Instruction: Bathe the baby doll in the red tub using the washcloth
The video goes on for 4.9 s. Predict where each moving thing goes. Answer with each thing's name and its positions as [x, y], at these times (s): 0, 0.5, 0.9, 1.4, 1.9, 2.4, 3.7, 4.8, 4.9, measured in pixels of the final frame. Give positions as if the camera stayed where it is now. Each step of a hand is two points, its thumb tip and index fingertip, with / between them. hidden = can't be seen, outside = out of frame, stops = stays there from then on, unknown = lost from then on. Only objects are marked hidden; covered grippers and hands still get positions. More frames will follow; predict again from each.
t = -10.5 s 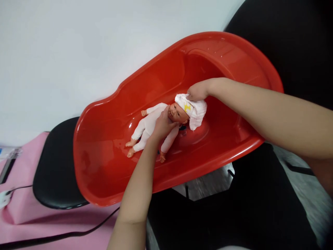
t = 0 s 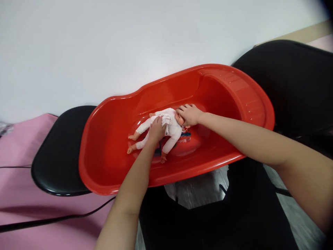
white washcloth: [163, 123] [153, 125] [158, 124] [165, 122] [162, 119] stops
left hand: [165, 123]/[164, 117] [153, 123]/[151, 121] unknown

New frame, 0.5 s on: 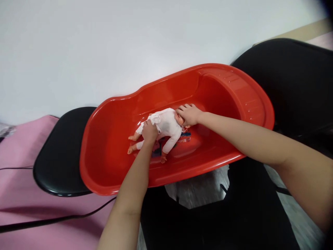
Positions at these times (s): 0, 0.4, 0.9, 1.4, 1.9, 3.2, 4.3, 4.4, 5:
white washcloth: [152, 125] [158, 124] [165, 122] [161, 120] [162, 120] [162, 120] [162, 120] [162, 120] [165, 120]

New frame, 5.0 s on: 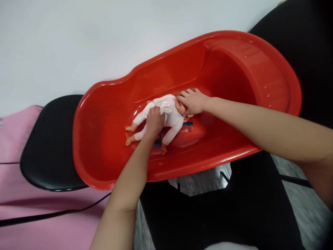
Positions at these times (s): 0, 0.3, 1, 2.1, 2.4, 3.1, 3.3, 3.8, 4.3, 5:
white washcloth: [164, 108] [164, 108] [165, 108] [174, 109] [174, 110] [160, 110] [156, 110] [149, 111] stops
baby doll: [169, 116] [169, 116] [169, 116] [158, 115] [157, 114] [168, 113] [166, 112] stops
left hand: [165, 113]/[163, 107] [163, 113]/[163, 109] [165, 113]/[164, 110] [174, 117]/[178, 112] [176, 118]/[179, 112] unknown

